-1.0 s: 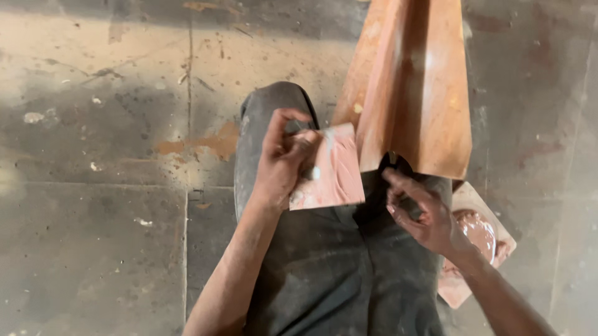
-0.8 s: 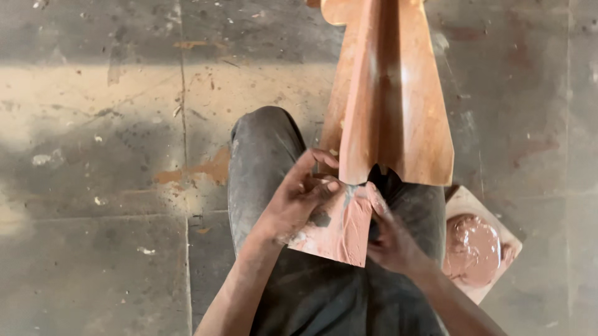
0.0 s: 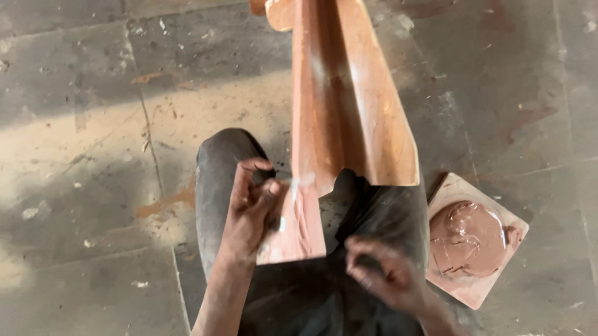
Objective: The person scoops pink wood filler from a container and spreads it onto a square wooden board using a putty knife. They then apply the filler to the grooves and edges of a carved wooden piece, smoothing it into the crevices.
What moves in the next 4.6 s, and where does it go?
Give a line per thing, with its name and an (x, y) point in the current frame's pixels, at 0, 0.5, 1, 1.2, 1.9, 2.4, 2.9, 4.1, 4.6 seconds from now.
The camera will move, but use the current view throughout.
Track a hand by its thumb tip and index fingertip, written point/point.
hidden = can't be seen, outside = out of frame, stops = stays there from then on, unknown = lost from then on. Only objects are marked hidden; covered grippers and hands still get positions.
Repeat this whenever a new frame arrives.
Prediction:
square putty scraper with pink filler: (291, 222) (338, 229) (346, 193) (357, 166) (343, 164) (344, 160) (346, 162) (349, 166) (348, 169)
carved wooden piece: (338, 84) (332, 64) (318, 56) (319, 56) (306, 61) (303, 58) (310, 54) (308, 57) (309, 59)
left hand: (280, 187)/(274, 170) (326, 191)/(322, 176) (334, 160)/(330, 143) (347, 140)/(341, 127) (336, 132)/(329, 122) (337, 130)/(331, 121) (343, 131)/(338, 122) (345, 134)/(339, 124) (345, 138)/(339, 128)
right hand: (358, 268)/(354, 243) (419, 111)/(441, 82) (393, 125)/(396, 114) (395, 104)/(390, 101) (396, 5)/outside (388, 18)/outside (368, 48)/(366, 17) (365, 36)/(384, 6) (372, 17)/outside

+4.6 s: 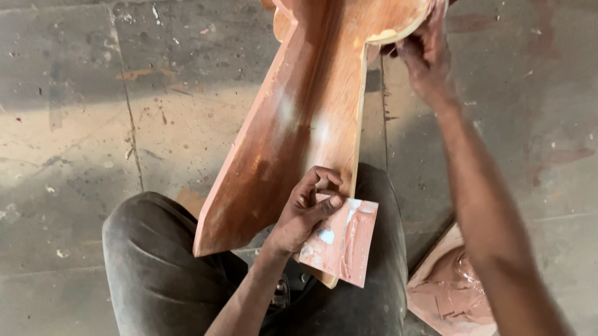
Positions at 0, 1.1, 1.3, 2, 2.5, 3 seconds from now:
carved wooden piece: (308, 107) (307, 98) (306, 94) (307, 103) (303, 103) (300, 107)
right hand: (404, 42)/outside (397, 42)/(422, 19) (412, 21)/outside (394, 49)/(429, 22) (408, 48)/(394, 29) (403, 68)/(387, 37)

